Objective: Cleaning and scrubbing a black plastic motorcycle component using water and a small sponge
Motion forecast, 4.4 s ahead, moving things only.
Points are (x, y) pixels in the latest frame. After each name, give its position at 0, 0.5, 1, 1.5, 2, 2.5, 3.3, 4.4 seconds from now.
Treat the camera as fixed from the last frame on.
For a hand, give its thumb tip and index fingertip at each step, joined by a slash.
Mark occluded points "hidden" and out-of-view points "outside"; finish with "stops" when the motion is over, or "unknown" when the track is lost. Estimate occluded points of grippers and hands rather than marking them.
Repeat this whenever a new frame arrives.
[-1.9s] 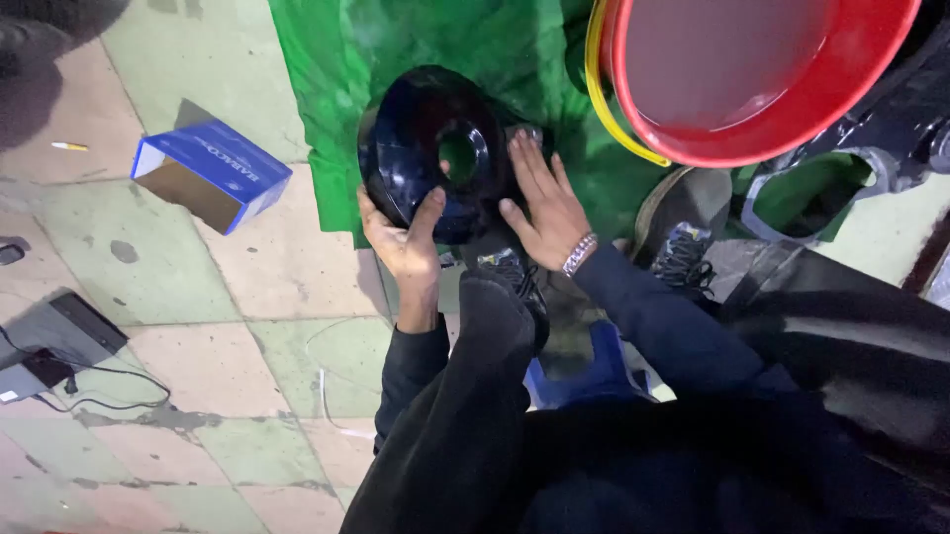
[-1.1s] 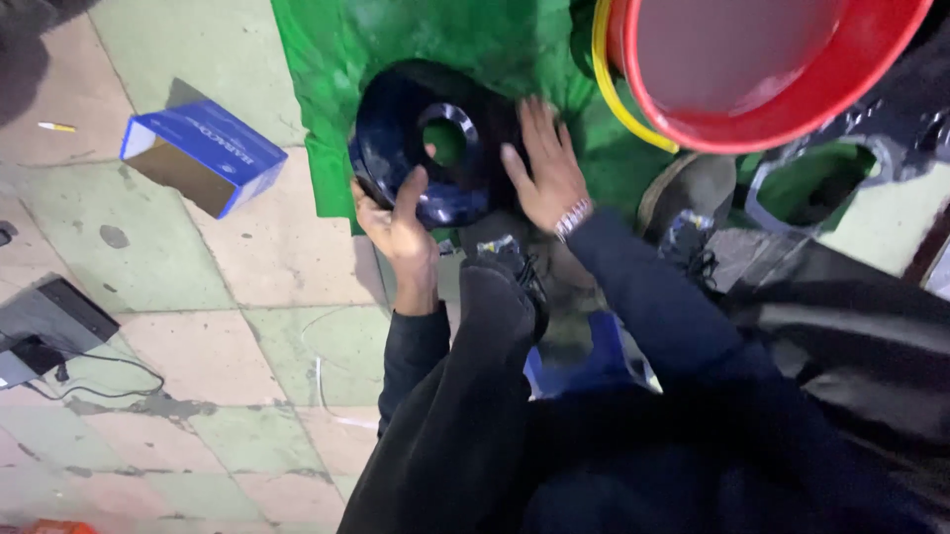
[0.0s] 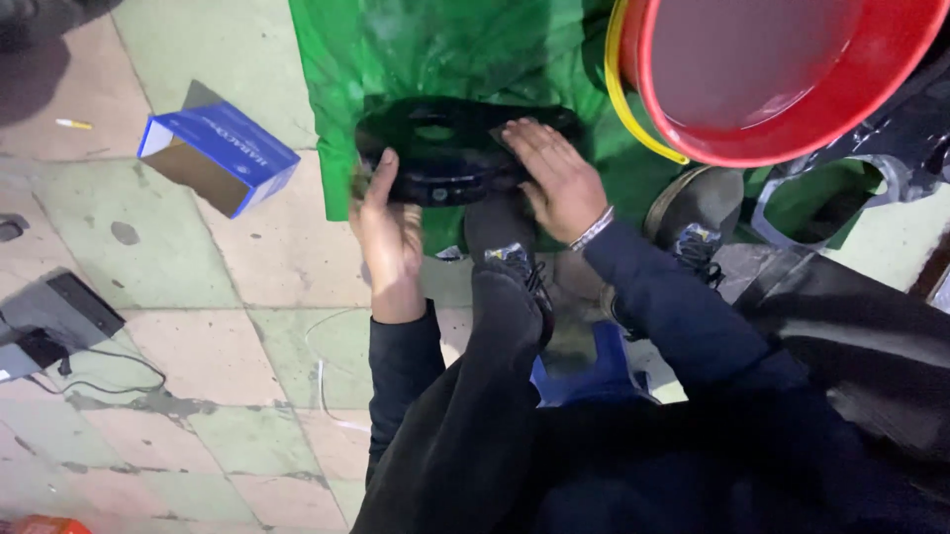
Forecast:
black plastic motorcycle cover: (466, 150) (479, 149) (482, 159) (477, 161) (481, 173) (482, 173) (484, 163) (486, 173)
small gray scrubbing sponge: (517, 133) (451, 194) (552, 123) (500, 163) (549, 129) (540, 137) (504, 169) (573, 114)
left hand: (385, 142)/(370, 143) (433, 194)/(419, 154) (418, 189)/(419, 154) (423, 198)/(421, 157) (407, 191)/(425, 163) (415, 191)/(431, 166) (422, 194)/(424, 160) (412, 183)/(428, 161)
right hand: (515, 179)/(506, 133) (445, 263)/(425, 210) (545, 207)/(550, 123) (505, 250)/(476, 168) (547, 214)/(532, 132) (527, 215)/(516, 141) (514, 247)/(479, 176) (571, 182)/(559, 110)

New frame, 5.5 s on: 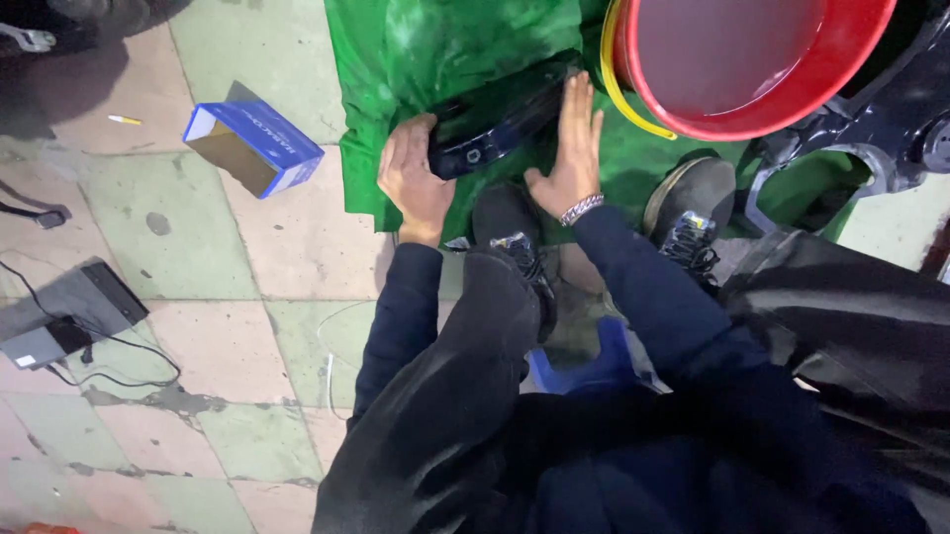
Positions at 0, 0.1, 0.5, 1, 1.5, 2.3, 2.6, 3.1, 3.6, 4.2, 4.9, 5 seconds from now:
black plastic motorcycle cover: (497, 122) (493, 124) (499, 129) (495, 146) (497, 140) (492, 145) (492, 144) (488, 142) (487, 151) (494, 142) (500, 142) (489, 144)
small gray scrubbing sponge: (573, 85) (524, 115) (550, 85) (528, 111) (544, 82) (539, 99) (543, 91) (493, 151) (522, 101) (541, 71) (540, 84) (518, 128)
left hand: (444, 142)/(433, 118) (431, 136)/(432, 122) (443, 148)/(448, 120) (477, 190)/(458, 157) (460, 196)/(445, 151) (452, 186)/(446, 149) (450, 186)/(444, 151) (453, 186)/(442, 154) (455, 193)/(443, 151) (458, 195)/(444, 154) (453, 179)/(448, 156) (451, 182)/(447, 153)
right hand: (529, 176)/(573, 80) (500, 215)/(507, 114) (518, 184)/(538, 76) (510, 179)/(508, 104) (535, 168)/(533, 74) (523, 169)/(525, 91) (544, 127)/(538, 86) (486, 204)/(465, 154) (505, 160)/(505, 95) (532, 155)/(532, 62) (525, 172)/(533, 79) (499, 182)/(491, 124)

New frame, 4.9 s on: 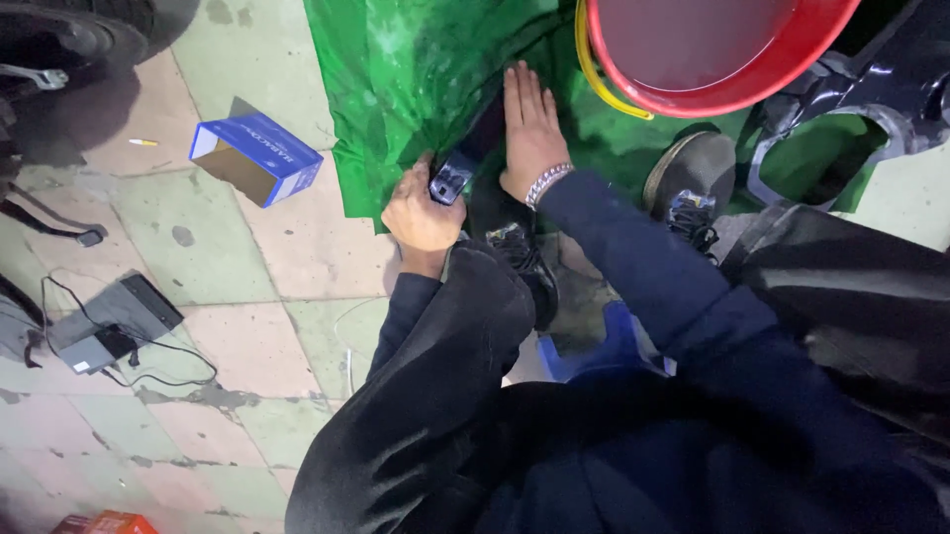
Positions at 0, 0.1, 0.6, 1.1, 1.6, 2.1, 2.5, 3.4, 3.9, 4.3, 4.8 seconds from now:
small gray scrubbing sponge: (520, 76) (500, 122) (486, 126) (511, 84) (495, 117) (504, 96) (480, 139) (508, 64) (461, 148) (469, 131) (508, 82)
right hand: (513, 164)/(510, 71) (487, 177)/(472, 121) (483, 199)/(459, 128) (513, 175)/(494, 82) (498, 160)/(476, 115) (507, 134)/(491, 93) (476, 187)/(449, 136) (512, 152)/(495, 61) (474, 227)/(430, 162) (478, 205)/(441, 142) (518, 169)/(490, 77)

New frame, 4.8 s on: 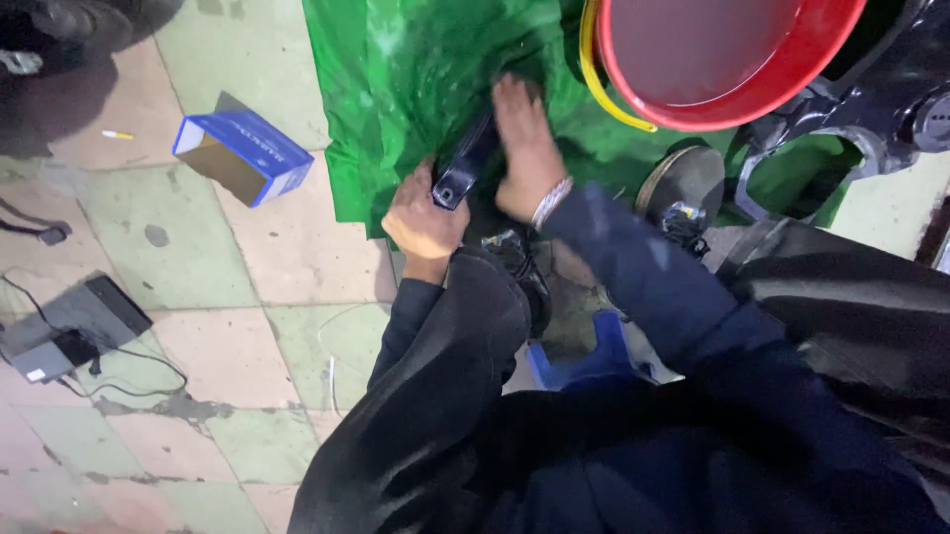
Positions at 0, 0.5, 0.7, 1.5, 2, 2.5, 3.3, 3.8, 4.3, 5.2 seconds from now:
black plastic motorcycle cover: (479, 144) (475, 139) (482, 137) (479, 140) (472, 137) (469, 142) (470, 136) (465, 138) stops
small gray scrubbing sponge: (514, 90) (472, 149) (517, 86) (507, 117) (498, 124) (506, 105) (484, 131) (483, 122) outside (466, 135)
right hand: (518, 177)/(496, 85) (484, 235)/(444, 157) (516, 169)/(504, 80) (501, 201)/(490, 112) (488, 204)/(479, 125) (493, 189)/(491, 101) (489, 166)/(459, 136) (497, 188)/(463, 125) (770, 27)/outside (473, 183)/(451, 141)

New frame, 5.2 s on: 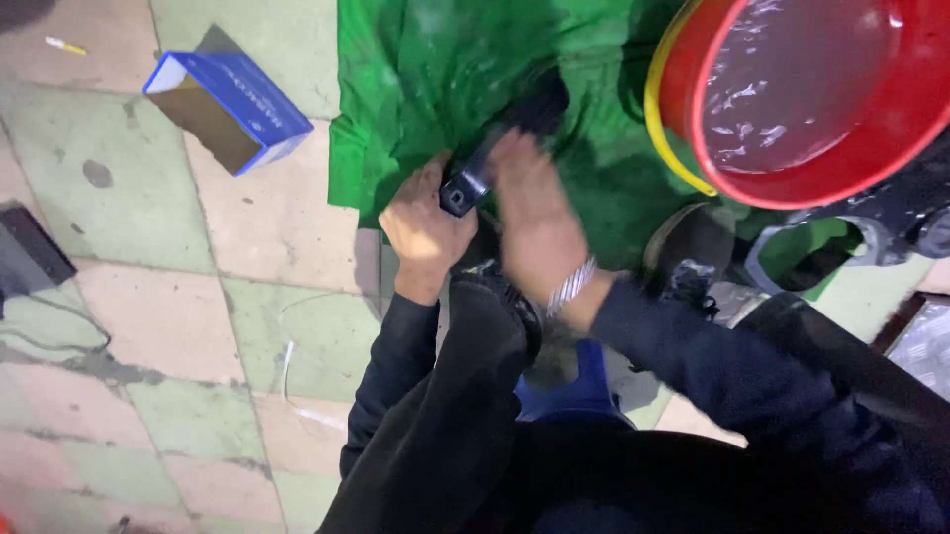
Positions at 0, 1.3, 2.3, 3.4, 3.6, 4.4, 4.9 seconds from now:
black plastic motorcycle cover: (502, 142) (499, 138) (506, 134) (506, 136) (501, 142) (508, 146) (470, 116)
small gray scrubbing sponge: (515, 148) (547, 90) (487, 165) (490, 168) (522, 122) (512, 155) (512, 153)
left hand: (461, 194)/(449, 157) (465, 194)/(446, 148) (463, 175)/(446, 151) (473, 184)/(448, 158) (468, 201)/(444, 158) (483, 209)/(460, 167) (462, 187)/(463, 139)
right hand: (510, 203)/(497, 152) (544, 189)/(542, 86) (490, 250)/(465, 178) (505, 240)/(473, 173) (527, 220)/(512, 121) (525, 226)/(501, 159) (532, 238)/(496, 155)

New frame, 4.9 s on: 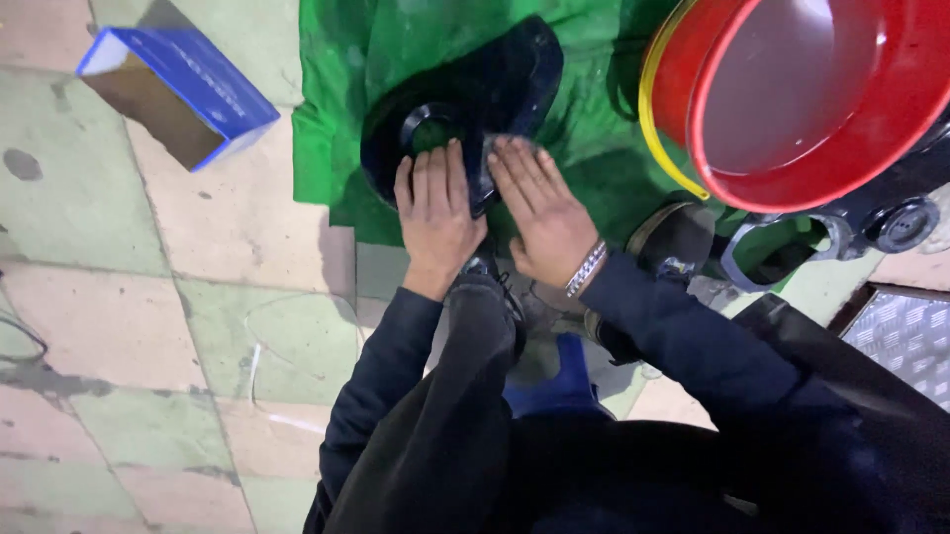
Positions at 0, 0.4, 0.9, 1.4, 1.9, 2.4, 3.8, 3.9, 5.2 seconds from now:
black plastic motorcycle cover: (466, 116) (467, 113) (454, 115) (458, 108) (447, 113) (454, 117) (453, 119) (454, 122) (463, 125)
small gray scrubbing sponge: (505, 153) (513, 136) (545, 62) (487, 144) (536, 54) (509, 121) (490, 64) (488, 76) (538, 58)
left hand: (456, 191)/(457, 140) (461, 208)/(452, 138) (460, 196)/(442, 121) (452, 185)/(447, 128) (447, 179)/(444, 125) (456, 199)/(447, 131) (456, 201)/(450, 140) stops
right hand: (523, 241)/(490, 156) (533, 217)/(497, 137) (549, 153)/(544, 49) (509, 211)/(476, 142) (537, 110)/(524, 45) (514, 178)/(497, 118) (465, 105)/(477, 61) (465, 121)/(476, 71) (512, 89)/(533, 41)

